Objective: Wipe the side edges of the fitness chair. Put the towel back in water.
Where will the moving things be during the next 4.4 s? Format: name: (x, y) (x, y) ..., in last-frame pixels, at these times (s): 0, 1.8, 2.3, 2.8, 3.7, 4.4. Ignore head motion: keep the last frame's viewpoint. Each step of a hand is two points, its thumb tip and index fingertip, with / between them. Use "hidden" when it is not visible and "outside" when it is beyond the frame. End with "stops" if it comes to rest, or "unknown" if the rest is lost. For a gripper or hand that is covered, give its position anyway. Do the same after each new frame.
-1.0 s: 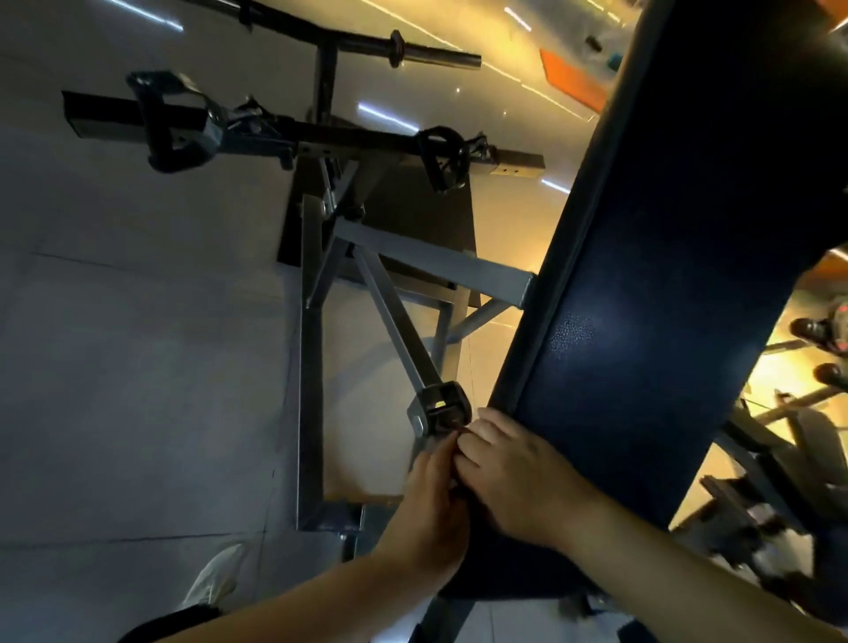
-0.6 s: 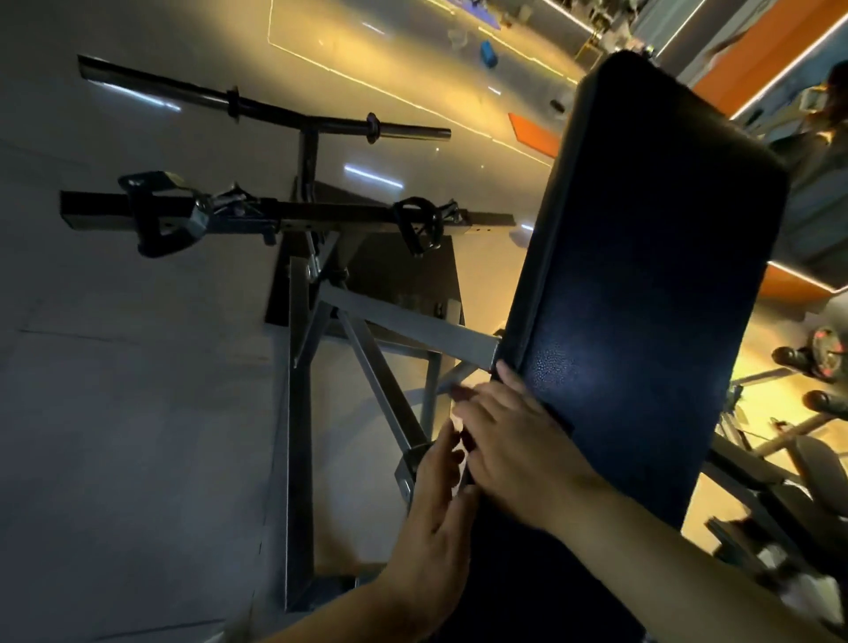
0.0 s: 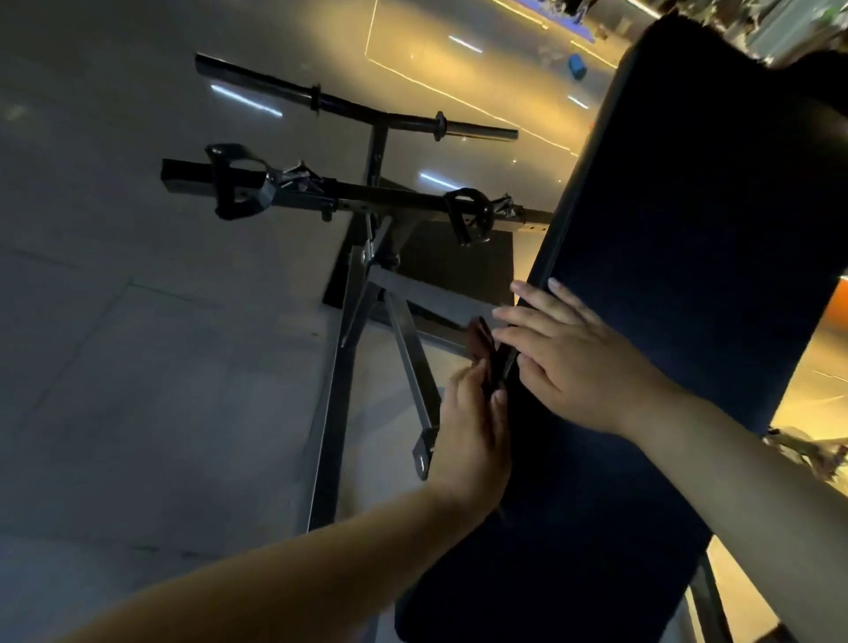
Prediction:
dark red towel: (482, 345) (594, 171) (670, 286) (601, 594) (554, 427) (309, 424)
left hand: (505, 390)/(499, 360) (587, 264)/(593, 240) (632, 338)/(706, 303) (533, 594)/(576, 595) (517, 417)/(559, 380) (363, 376)/(371, 357)
right hand: (520, 350)/(492, 327) (649, 299)/(679, 231) (721, 456)/(722, 420) (624, 629)/(622, 582) (532, 451)/(585, 429) (321, 392)/(322, 338)

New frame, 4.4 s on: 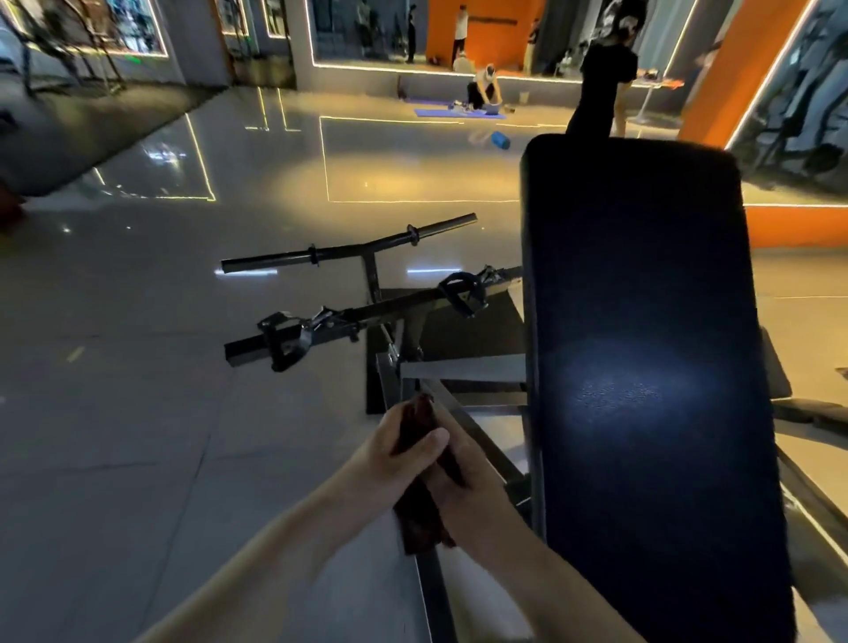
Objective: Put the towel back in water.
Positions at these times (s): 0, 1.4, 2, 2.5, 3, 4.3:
dark red towel: (420, 471) (268, 627) outside outside hidden outside
left hand: (442, 425)/(440, 415) (191, 569)/(198, 576) outside outside unknown
right hand: (420, 447)/(408, 412) (334, 602)/(348, 592) outside outside unknown

